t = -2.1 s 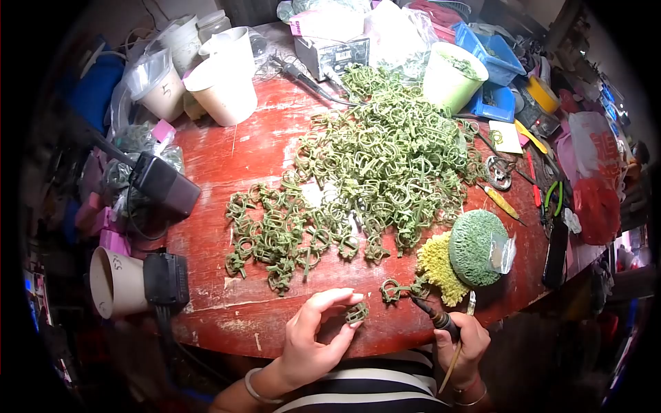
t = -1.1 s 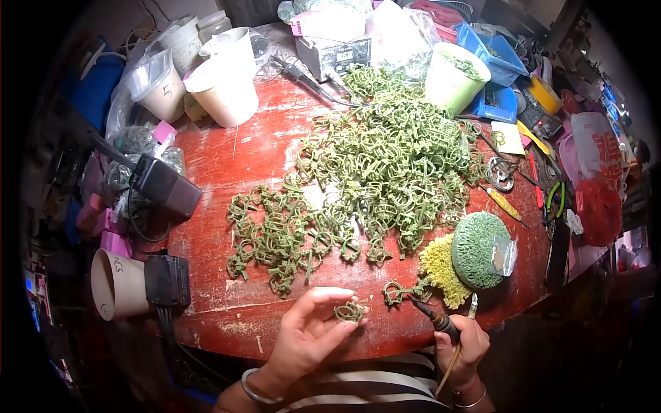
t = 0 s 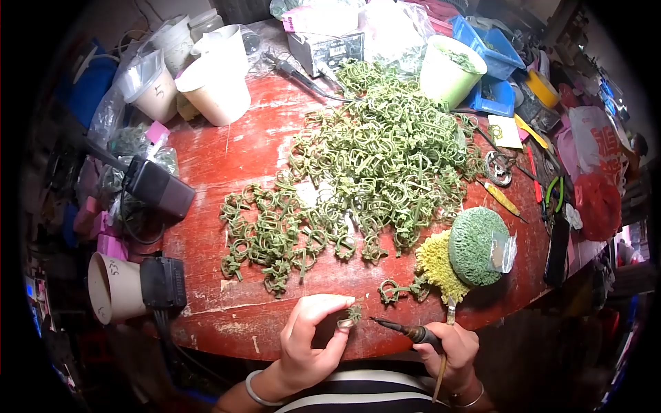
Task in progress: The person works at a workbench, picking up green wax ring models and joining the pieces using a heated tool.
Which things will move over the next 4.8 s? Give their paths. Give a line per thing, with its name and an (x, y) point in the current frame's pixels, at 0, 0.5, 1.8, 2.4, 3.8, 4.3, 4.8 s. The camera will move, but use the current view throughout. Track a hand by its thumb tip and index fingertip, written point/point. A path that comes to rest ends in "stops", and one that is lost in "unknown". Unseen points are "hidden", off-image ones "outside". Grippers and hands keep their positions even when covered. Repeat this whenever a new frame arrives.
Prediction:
heated wax pen tool: (413, 332) (409, 334) (410, 334) (424, 329) (422, 328) (473, 312) (440, 316)
thin wooden-handled brush: (445, 353) (441, 355) (440, 355) (451, 351) (448, 351) (491, 344) (457, 345)
green wax ring model: (389, 292) (389, 292) (389, 292) (389, 292) (389, 292) (389, 292) (385, 308)
left hand: (343, 322)/(339, 300) (346, 323)/(342, 302) (345, 323)/(342, 301) (344, 323)/(338, 289) (343, 320)/(335, 295) (372, 322)/(366, 307) (379, 323)/(378, 305)
right hand: (409, 345)/(426, 330) (406, 346)/(422, 333) (407, 345)/(423, 334) (415, 340)/(431, 329) (414, 338)/(429, 329) (466, 324)/(483, 317) (425, 325)/(445, 318)

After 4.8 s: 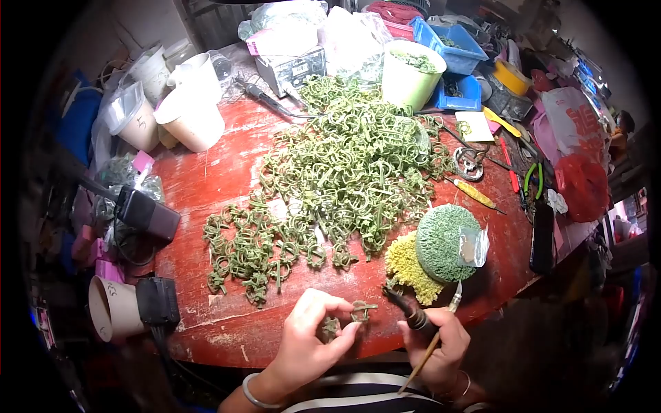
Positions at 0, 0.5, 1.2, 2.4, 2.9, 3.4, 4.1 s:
heated wax pen tool: (413, 315) (380, 315) (377, 316) (375, 319) (403, 324) (383, 324) (379, 312)
thin wooden-handled brush: (434, 342) (406, 342) (403, 343) (401, 347) (425, 348) (410, 346) (403, 340)
green wax ring model: (360, 311) (357, 329) (353, 330) (352, 327) hidden hidden hidden
green wax ring model: (315, 258) (315, 258) (315, 258) (315, 258) (325, 281) (336, 307) (347, 322)
left hand: (354, 325)/(350, 308) (352, 348)/(349, 315) (348, 340)/(351, 319) (352, 344)/(350, 307) (318, 279)/(316, 263) (325, 317)/(328, 309) (345, 338)/(346, 307)
right hand: (400, 325)/(417, 317) (374, 327)/(383, 316) (368, 328)/(380, 319) (371, 332)/(379, 324) (397, 330)/(409, 326) (372, 333)/(388, 323) (369, 325)/(381, 317)

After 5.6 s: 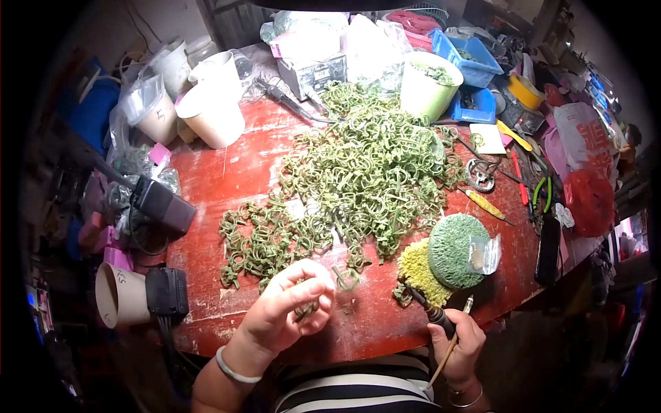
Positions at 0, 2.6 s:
left hand: (313, 282)/(325, 284) (364, 280)/(363, 255)
right hand: (425, 324)/(443, 316) (446, 316)/(451, 301)

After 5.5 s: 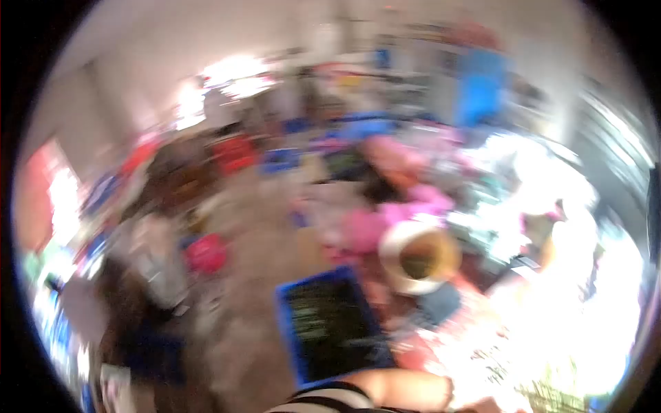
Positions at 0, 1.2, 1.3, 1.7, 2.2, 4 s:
left hand: outside/(513, 410) outside outside outside outside unknown

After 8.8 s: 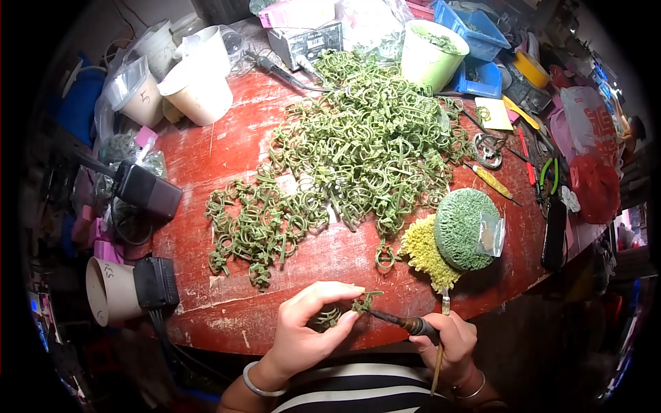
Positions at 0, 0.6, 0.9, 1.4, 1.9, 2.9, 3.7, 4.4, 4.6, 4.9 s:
heated wax pen tool: (411, 324) (408, 324) (414, 324) (409, 324) (410, 325) (421, 324) (418, 320) (416, 322) (414, 323) (451, 310)
thin wooden-handled brush: (442, 344) (439, 343) (443, 344) (440, 344) (441, 343) (448, 341) (446, 341) (444, 341) (444, 341) (472, 335)
right hand: (404, 338)/(423, 322) (403, 336)/(422, 322) (405, 336)/(424, 321) (404, 337)/(421, 321) (403, 337)/(422, 321) (411, 337)/(430, 321) (411, 332)/(428, 319) (408, 333)/(427, 319) (409, 334)/(427, 320) (441, 320)/(459, 310)

